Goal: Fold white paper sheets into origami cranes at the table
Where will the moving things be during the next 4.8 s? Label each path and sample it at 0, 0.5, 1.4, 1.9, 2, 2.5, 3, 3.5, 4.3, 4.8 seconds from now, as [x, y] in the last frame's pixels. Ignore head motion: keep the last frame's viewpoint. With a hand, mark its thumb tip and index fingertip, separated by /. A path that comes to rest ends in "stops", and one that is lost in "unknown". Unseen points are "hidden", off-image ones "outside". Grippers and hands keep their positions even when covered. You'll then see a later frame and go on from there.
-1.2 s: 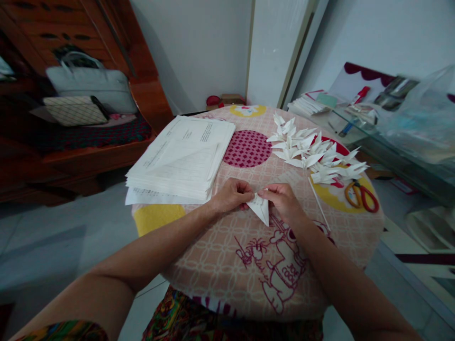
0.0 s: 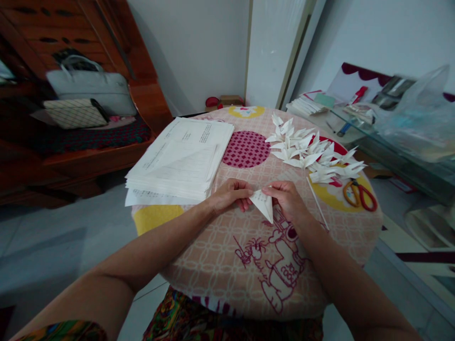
folded white origami paper: [264, 204] [262, 205] [261, 193] [262, 192] [262, 192] [255, 183] [255, 184] [255, 185] [252, 185] [250, 185]
left hand: [257, 194]/[251, 198] [258, 198]/[257, 192] [256, 193]/[256, 186] [257, 194]/[258, 183] [257, 194]/[257, 182] [248, 183]/[248, 173] [252, 192]/[250, 173] [243, 186]/[249, 180] [244, 182]/[249, 181] [246, 179]/[245, 185]
right hand: [261, 190]/[264, 196] [258, 192]/[262, 198] [259, 188]/[259, 194] [264, 181]/[261, 191] [264, 181]/[261, 191] [268, 181]/[262, 186] [262, 192]/[259, 188] [260, 197]/[258, 198] [260, 191]/[260, 194] [258, 185]/[259, 196]

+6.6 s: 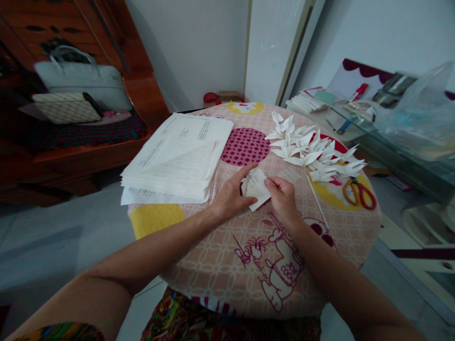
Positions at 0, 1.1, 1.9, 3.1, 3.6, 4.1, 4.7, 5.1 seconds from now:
folded white origami paper: [257, 188] [246, 194] [248, 195] [254, 193] stops
left hand: [255, 199]/[255, 166] [251, 181]/[241, 189] [250, 181]/[243, 188] [244, 200]/[253, 190] [246, 199]/[250, 190] [243, 189]/[245, 185] [247, 188]/[245, 182] [244, 192]/[245, 189]
right hand: [265, 180]/[261, 186] [251, 194]/[249, 191] [255, 192]/[250, 186] [263, 191]/[262, 194] [260, 192]/[259, 185] [260, 193]/[258, 174] stops

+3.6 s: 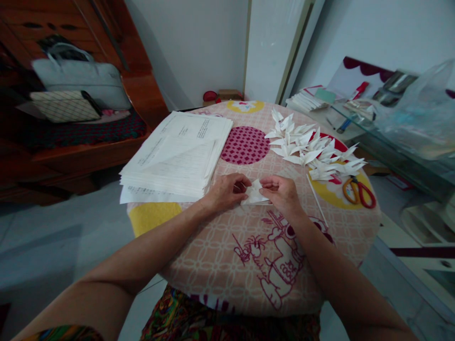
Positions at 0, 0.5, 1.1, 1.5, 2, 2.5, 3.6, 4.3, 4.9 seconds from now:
left hand: [245, 198]/[250, 189] [243, 188]/[245, 184] [247, 187]/[245, 181] [243, 191]/[244, 188] [241, 194]/[246, 193] [246, 184]/[242, 194] [246, 171]/[237, 189] [242, 167]/[243, 192] [244, 169]/[243, 192]
right hand: [260, 191]/[259, 184] [260, 192]/[258, 173] [259, 191]/[259, 173] [259, 194]/[258, 175] [266, 188]/[267, 184] [255, 198]/[248, 199] [242, 203]/[245, 204] [245, 201]/[244, 203] [249, 200]/[250, 205]

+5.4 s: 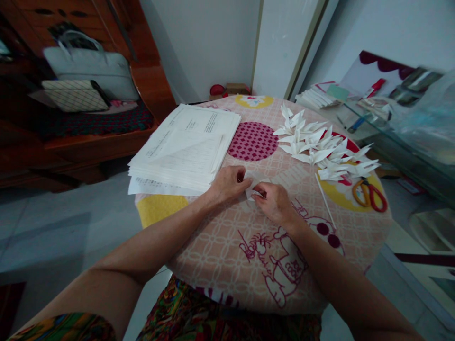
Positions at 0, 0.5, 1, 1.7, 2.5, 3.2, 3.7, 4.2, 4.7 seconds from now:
folded white origami paper: [253, 186] [255, 185] [253, 187] [253, 190] [255, 192] [256, 192] [259, 194] [259, 193] [251, 192]
left hand: [250, 179]/[243, 185] [246, 179]/[244, 182] [242, 176]/[241, 176] [239, 177]/[246, 183] [248, 193]/[250, 189] [250, 186]/[249, 188] [250, 188]/[249, 188] [249, 187]/[248, 188] [247, 186]/[248, 184]
right hand: [254, 195]/[252, 195] [266, 185]/[263, 179] [266, 187]/[255, 183] [264, 188]/[252, 184] [264, 196]/[258, 199] [265, 196]/[266, 200] [274, 194]/[272, 193] [271, 197]/[268, 197] [253, 195]/[249, 191]

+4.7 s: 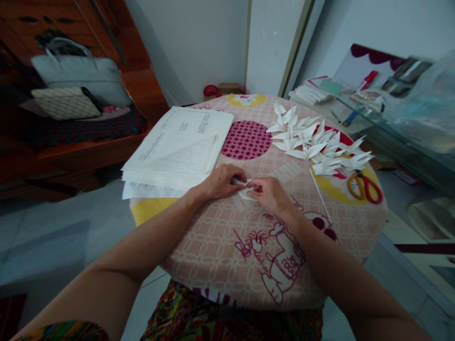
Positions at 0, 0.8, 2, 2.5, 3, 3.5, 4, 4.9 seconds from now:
left hand: [242, 185]/[243, 183] [231, 178]/[238, 176] [238, 180]/[239, 169] [236, 178]/[237, 170] [230, 177]/[234, 171] [232, 173]/[236, 170] [225, 178]/[233, 171] [236, 182]/[243, 180]

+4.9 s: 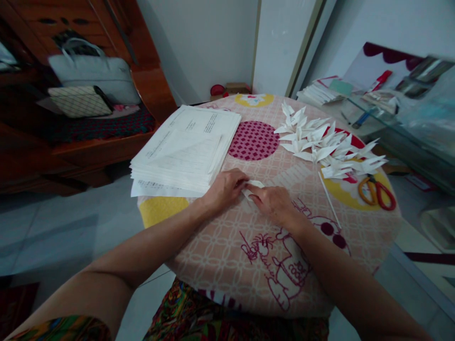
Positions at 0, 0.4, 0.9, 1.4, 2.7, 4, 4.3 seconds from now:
folded white origami paper: [252, 187] [261, 193] [260, 193] [254, 191] [260, 192] [258, 183] [261, 183]
left hand: [243, 183]/[249, 181] [251, 194]/[255, 189] [247, 193]/[252, 187] [248, 196]/[252, 185] [242, 190]/[258, 184] [231, 164]/[237, 164] [245, 171]/[236, 181]
right hand: [254, 196]/[249, 187] [274, 193]/[272, 196] [273, 201]/[274, 204] [263, 193]/[261, 196] [270, 185]/[263, 184] [271, 187]/[275, 191] [275, 187]/[277, 190]

